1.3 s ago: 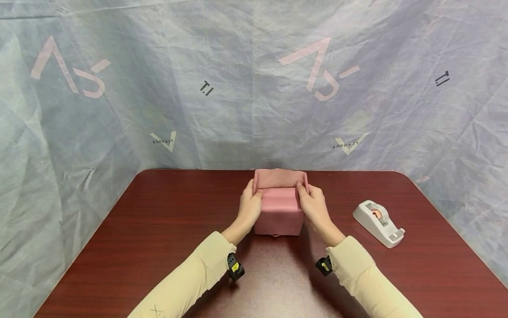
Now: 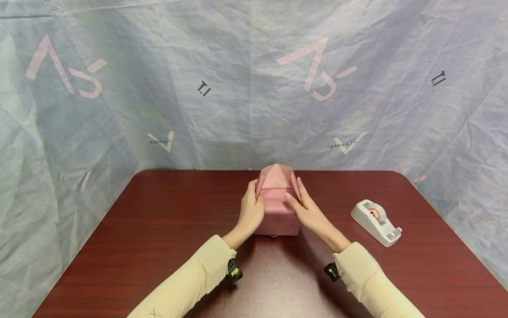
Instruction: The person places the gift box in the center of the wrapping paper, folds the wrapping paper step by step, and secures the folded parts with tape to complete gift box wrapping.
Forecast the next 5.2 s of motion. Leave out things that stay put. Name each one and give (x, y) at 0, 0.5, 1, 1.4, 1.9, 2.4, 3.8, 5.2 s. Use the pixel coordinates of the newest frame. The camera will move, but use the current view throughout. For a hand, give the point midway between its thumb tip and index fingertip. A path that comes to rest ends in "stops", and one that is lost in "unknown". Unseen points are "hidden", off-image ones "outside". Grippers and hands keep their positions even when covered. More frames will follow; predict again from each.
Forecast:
left hand: (263, 185) (263, 187) (265, 187) (266, 187) (267, 187) (267, 187) (269, 182) (274, 192)
right hand: (293, 184) (296, 182) (292, 186) (288, 189) (282, 192) (292, 186) (293, 189) (293, 190)

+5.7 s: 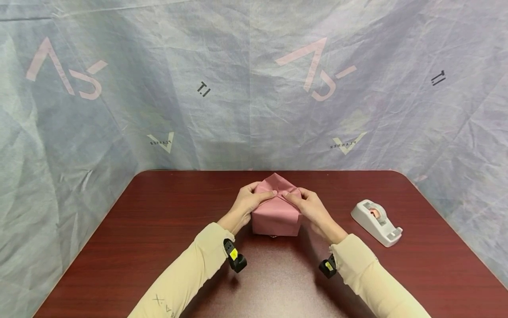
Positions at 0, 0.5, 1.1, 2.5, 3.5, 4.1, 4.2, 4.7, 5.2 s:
left hand: (274, 189) (274, 188) (267, 186) (267, 190) (269, 208) stops
right hand: (286, 196) (285, 192) (288, 190) (292, 192) (291, 210) (296, 208) (296, 208) (294, 208) (288, 206)

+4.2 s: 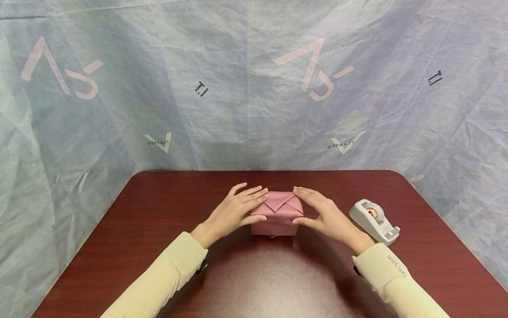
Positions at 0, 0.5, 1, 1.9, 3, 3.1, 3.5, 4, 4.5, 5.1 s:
right hand: (294, 208) (293, 208) (286, 206) (298, 203) (392, 223) (392, 226) stops

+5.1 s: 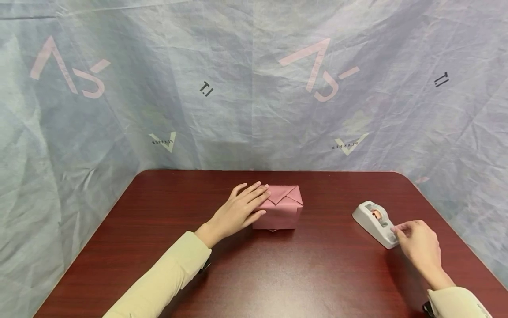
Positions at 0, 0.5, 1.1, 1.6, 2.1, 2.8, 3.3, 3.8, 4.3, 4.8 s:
right hand: (397, 232) (402, 231) (406, 238) (406, 239) (403, 242) (404, 243) (416, 235) (361, 209) (307, 199) (284, 200)

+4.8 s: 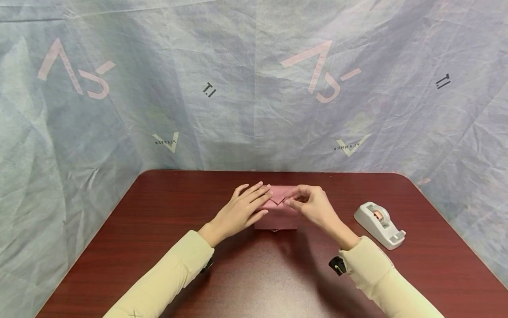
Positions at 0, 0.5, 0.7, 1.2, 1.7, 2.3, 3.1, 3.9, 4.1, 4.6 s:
right hand: (286, 200) (282, 195) (283, 196) (284, 195) (283, 195) (284, 198) (293, 190) (296, 191) (295, 198) (294, 206)

